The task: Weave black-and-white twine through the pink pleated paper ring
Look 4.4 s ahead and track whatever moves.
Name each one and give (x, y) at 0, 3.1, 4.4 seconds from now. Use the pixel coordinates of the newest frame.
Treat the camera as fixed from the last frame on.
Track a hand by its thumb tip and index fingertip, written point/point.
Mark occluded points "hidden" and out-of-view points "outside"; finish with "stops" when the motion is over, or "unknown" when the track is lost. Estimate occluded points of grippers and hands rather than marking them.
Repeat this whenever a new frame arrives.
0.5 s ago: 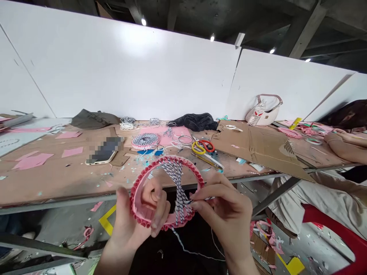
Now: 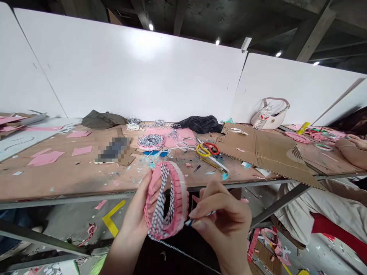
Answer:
pink pleated paper ring: (167, 200) (183, 207) (125, 174)
black-and-white twine: (187, 223) (187, 203) (168, 202)
left hand: (156, 171)/(154, 187) (177, 172)/(170, 188) (109, 173)/(108, 162)
right hand: (185, 214)/(189, 218) (198, 190)/(194, 196) (248, 124)/(248, 123)

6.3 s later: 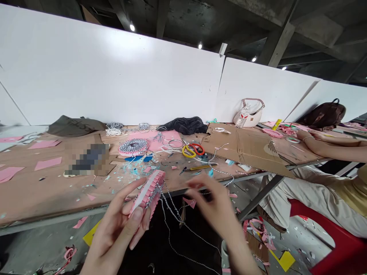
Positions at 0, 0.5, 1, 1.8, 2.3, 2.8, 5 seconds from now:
pink pleated paper ring: (149, 196) (152, 197) (156, 197) (155, 199) (147, 195) (156, 198) (154, 199)
black-and-white twine: (175, 210) (200, 184) (198, 186) (193, 191) (188, 202) (181, 215) (183, 224)
left hand: (143, 209)/(143, 181) (147, 207)/(147, 182) (150, 207)/(150, 182) (147, 209)/(148, 183) (144, 205)/(141, 182) (152, 211)/(151, 185) (150, 210)/(147, 185)
right hand: (194, 185)/(192, 183) (258, 186)/(258, 185) unknown

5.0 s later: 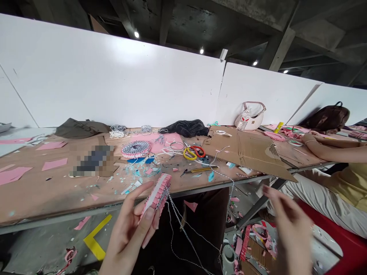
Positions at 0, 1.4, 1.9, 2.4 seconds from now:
pink pleated paper ring: (156, 199) (157, 199) (148, 196) (151, 198)
left hand: (152, 209)/(149, 185) (153, 210)/(152, 185) (145, 206)/(142, 184) (148, 208)/(145, 184)
right hand: (250, 189)/(246, 185) (193, 192)/(190, 186) unknown

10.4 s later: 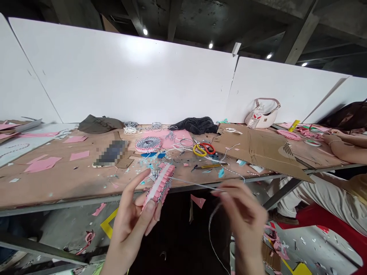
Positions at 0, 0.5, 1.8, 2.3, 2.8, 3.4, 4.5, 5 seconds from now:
pink pleated paper ring: (160, 187) (169, 198) (180, 223) (178, 223) (179, 206) (177, 210) (173, 206) (170, 200)
black-and-white twine: (201, 186) (193, 230) (193, 227) (189, 223) (202, 222) (222, 200) (203, 239) (197, 233)
left hand: (154, 198)/(147, 172) (163, 211)/(154, 179) outside/(226, 274) (176, 258)/(215, 255) unknown
right hand: (222, 190)/(217, 194) (280, 204)/(273, 196) (145, 176)/(148, 183) unknown

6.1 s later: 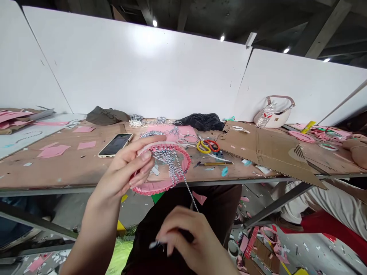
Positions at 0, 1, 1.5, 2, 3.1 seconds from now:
pink pleated paper ring: (160, 168) (165, 165) (181, 169) (195, 167) (191, 172)
black-and-white twine: (192, 199) (199, 196) (178, 209) (200, 224) (207, 226)
left hand: (153, 152)/(164, 139) (157, 149)/(167, 139) (165, 156)/(169, 136) (171, 160)/(175, 150) (170, 159)/(173, 146)
right hand: (162, 237)/(154, 252) (199, 188)/(196, 191) (181, 204)/(178, 209) (224, 189)/(222, 193) (213, 192)/(209, 194)

